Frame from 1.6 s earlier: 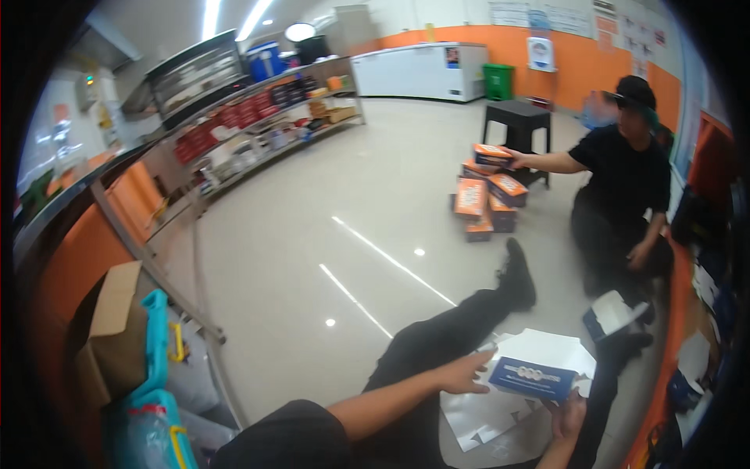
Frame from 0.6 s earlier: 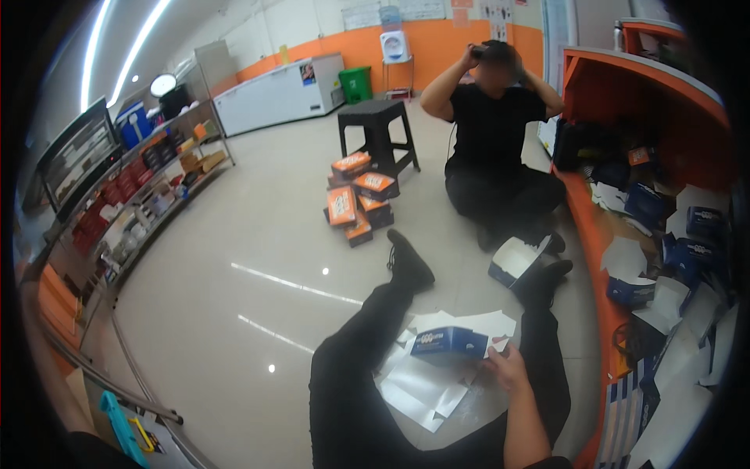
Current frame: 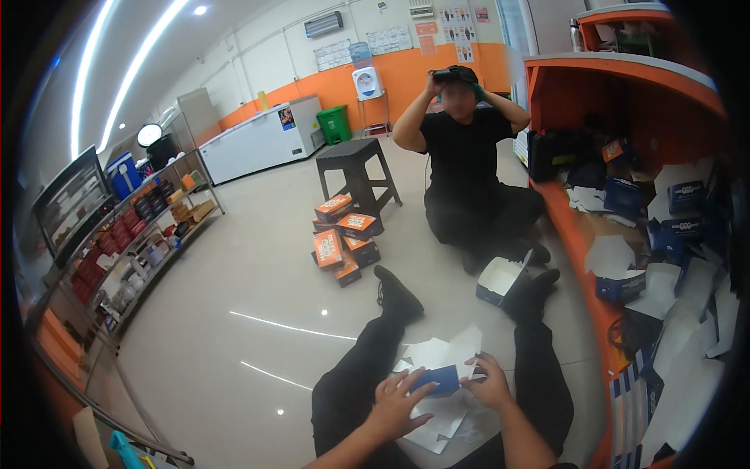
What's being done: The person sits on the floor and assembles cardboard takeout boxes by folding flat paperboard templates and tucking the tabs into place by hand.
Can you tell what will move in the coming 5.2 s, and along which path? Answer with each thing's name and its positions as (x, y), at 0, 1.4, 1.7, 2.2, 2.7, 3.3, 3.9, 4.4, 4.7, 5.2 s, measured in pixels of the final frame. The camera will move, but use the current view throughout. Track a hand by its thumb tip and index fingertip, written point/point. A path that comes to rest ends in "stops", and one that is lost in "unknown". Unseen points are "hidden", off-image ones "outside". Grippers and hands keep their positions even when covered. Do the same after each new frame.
blue and orange cardboard takeout box: (438, 375) (436, 390) (425, 394) (619, 214) hidden hidden hidden hidden hidden hidden
blue and orange cardboard takeout box: (441, 420) (441, 420) (441, 420) (441, 420) (430, 390) (440, 392) (447, 388) stops
left hand: (426, 410)/(429, 380) (426, 411)/(436, 399) (424, 414)/(429, 399) (416, 388)/(409, 366) (414, 402)/(392, 383) (412, 399)/(393, 388) (422, 406)/(400, 398) (437, 406)/(418, 391) (442, 419)/(432, 401) (444, 395)/(423, 383)
right hand: (460, 377)/(468, 361) (440, 390)/(442, 379) (432, 402)/(432, 388) (635, 240)/(656, 219) (466, 393)/(493, 378) (471, 403)/(491, 388) (483, 401)/(495, 398) (469, 402)/(479, 388) (454, 410)/(461, 396) (482, 393)/(487, 387)

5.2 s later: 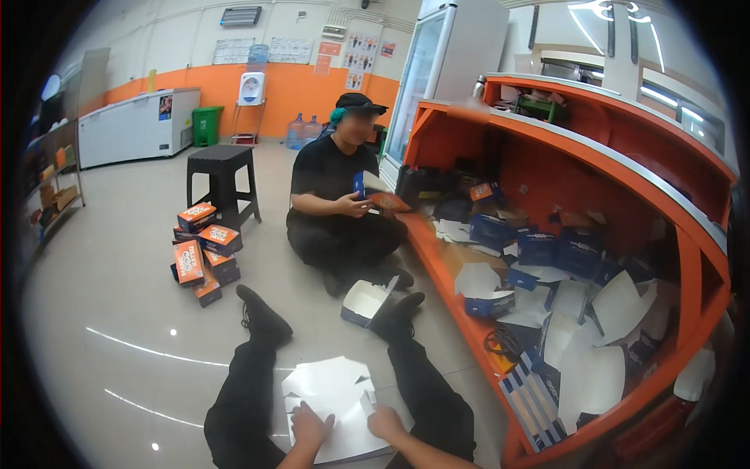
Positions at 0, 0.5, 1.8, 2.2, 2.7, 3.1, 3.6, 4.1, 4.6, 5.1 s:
blue and orange cardboard takeout box: (332, 407) (325, 401) (338, 404) (338, 406) (346, 412) (382, 420) (377, 442) (368, 439) (368, 434) (357, 420)
left hand: (332, 418)/(306, 409) (321, 398)/(322, 392) (351, 425)/(345, 404) (352, 426)/(346, 409) (356, 447)/(356, 422) (362, 463)/(370, 453) (374, 440)/(374, 436) (379, 450)/(380, 444) (372, 453)/(373, 443) (350, 445)/(347, 440)
right hand: (370, 411)/(372, 405) (361, 442)/(361, 412) (372, 442)/(362, 429) (366, 443)/(359, 427) (371, 441)/(368, 416) (430, 392)/(422, 394) (389, 430)/(391, 417) (394, 443)/(393, 436) (394, 455)/(388, 443) (390, 446)/(385, 439)

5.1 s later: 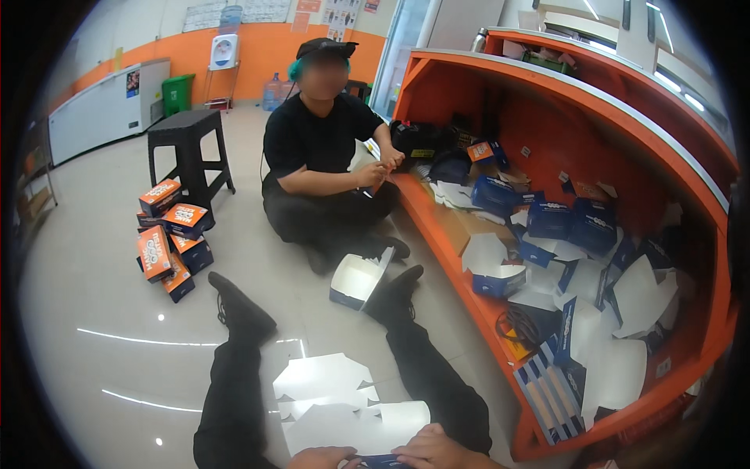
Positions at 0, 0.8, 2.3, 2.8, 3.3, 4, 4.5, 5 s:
blue and orange cardboard takeout box: (363, 436) (363, 435) (353, 443) (359, 447) (381, 466) (369, 463) (354, 458) (580, 181)
left hand: (359, 464)/(354, 457) (363, 463)/(363, 464) outside/(321, 467) outside/(345, 461) outside/(378, 468) outside/(363, 467) outside/(350, 461) (326, 453)/(305, 431)
right hand: (404, 460)/(397, 452) (392, 463)/(384, 458) (427, 414)/(413, 402) (401, 442)/(398, 431) (395, 457)/(399, 444) (382, 456)/(381, 452) outside/(363, 444) (541, 230)/(565, 204)

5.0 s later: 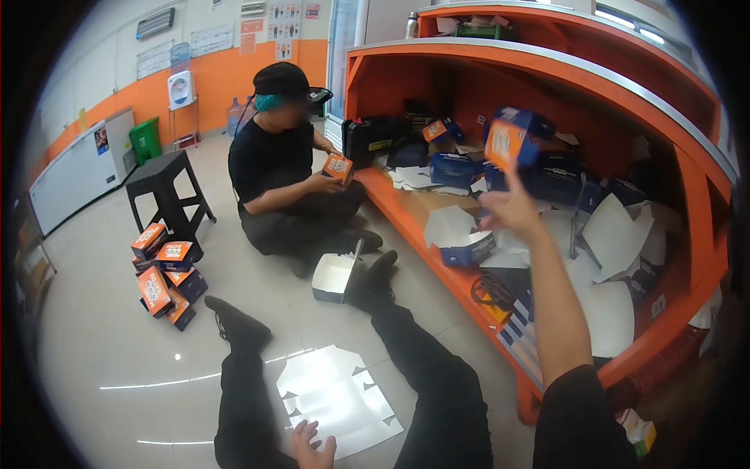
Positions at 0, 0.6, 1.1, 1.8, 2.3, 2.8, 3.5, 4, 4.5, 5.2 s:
blue and orange cardboard takeout box: (336, 401) (336, 401) (323, 397) (319, 394) (331, 366) (336, 368) outside outside outside outside
left hand: (333, 440)/(311, 422) (316, 425)/(289, 422) (315, 414)/(299, 408) (325, 426)/(294, 420) (345, 432)/(321, 415) (333, 408)/(311, 400) (345, 395)/(345, 384) (362, 414)/(354, 389) (369, 419)/(361, 394) (372, 422)/(357, 396)
right hand: (483, 194)/(508, 164) (363, 414)/(374, 394) (382, 382)/(385, 380) (354, 408)/(353, 397) (345, 416)/(353, 393) (359, 390)/(358, 383) (408, 435)/(399, 427) (397, 441)/(388, 431) (395, 440)/(385, 430) (389, 442)/(381, 430)

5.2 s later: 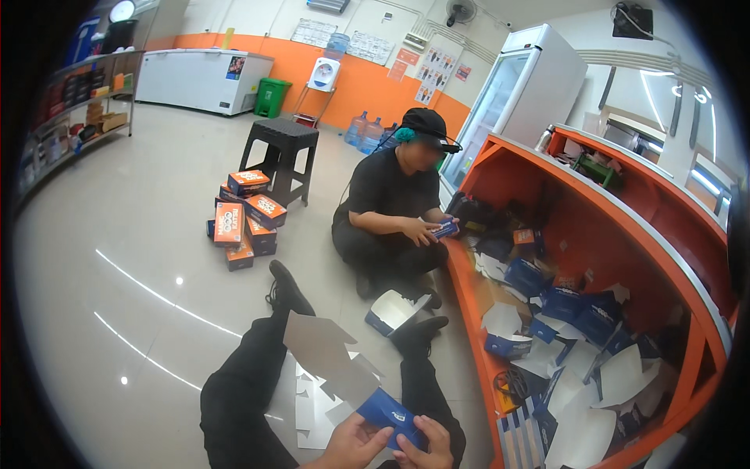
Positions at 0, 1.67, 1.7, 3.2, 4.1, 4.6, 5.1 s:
blue and orange cardboard takeout box: (375, 405) (398, 444) (398, 444) (356, 459) (361, 423) (349, 410) (349, 363)
left hand: (387, 432)/(386, 406) (384, 441)/(389, 437) (384, 440)/(389, 436) (345, 463)/(340, 456) (340, 424)/(343, 418) (335, 432)/(340, 400) (321, 409)/(295, 372)
right hand: (395, 452)/(399, 438) (408, 435)/(412, 425) (408, 435)/(412, 425) (382, 468)/(381, 463) (377, 424)/(375, 422) (368, 408)/(366, 393) (418, 372)/(410, 358)

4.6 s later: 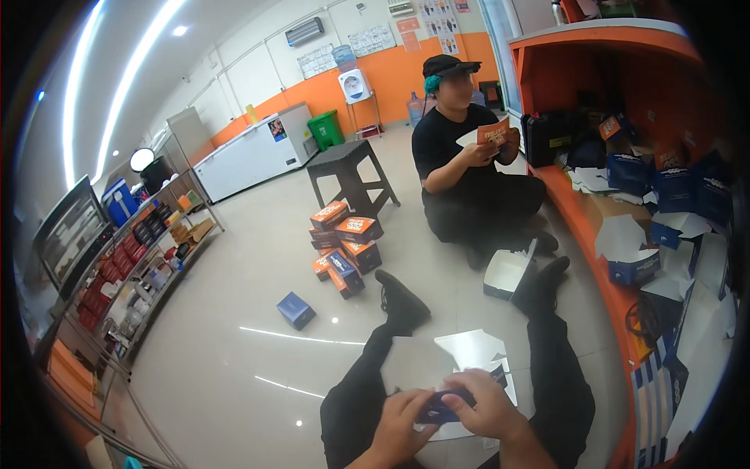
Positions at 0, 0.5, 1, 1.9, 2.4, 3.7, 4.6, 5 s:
blue and orange cardboard takeout box: (438, 396) (434, 347) (432, 374) (421, 417) (422, 409) (416, 405) (548, 310) hidden
left hand: (436, 420)/(430, 387) (403, 400)/(389, 368) (420, 403)/(378, 365) (424, 430)/(410, 396) (426, 425)/(413, 407) (419, 425)/(407, 412) (405, 411)/(394, 380) (535, 451)/(562, 455)
right hand: (450, 393)/(450, 377) (508, 342)/(503, 326) (464, 370)/(473, 357) (442, 394)/(444, 383) (438, 394)/(445, 383) (428, 401)/(429, 390) (545, 323)/(549, 292) (556, 285)/(571, 249)

